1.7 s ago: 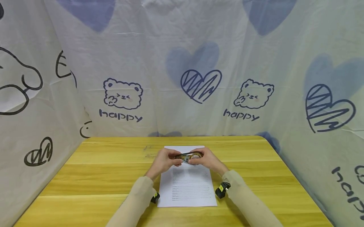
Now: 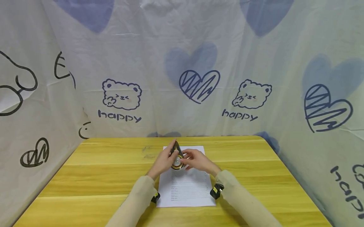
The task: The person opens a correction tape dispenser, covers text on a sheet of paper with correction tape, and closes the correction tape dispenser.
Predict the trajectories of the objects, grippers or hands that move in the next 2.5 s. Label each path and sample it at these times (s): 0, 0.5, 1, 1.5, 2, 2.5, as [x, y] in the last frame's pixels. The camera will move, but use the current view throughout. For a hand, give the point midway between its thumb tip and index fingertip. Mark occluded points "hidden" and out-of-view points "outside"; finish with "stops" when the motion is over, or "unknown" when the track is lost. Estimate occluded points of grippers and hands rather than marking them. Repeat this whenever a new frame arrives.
correction tape dispenser: [177, 157] [167, 155] [149, 159] [124, 162] [110, 169] [98, 171]
left hand: [176, 143] [170, 142] [155, 146] [132, 150] [116, 158] [106, 160]
right hand: [178, 155] [178, 157] [185, 158] [189, 157] stops

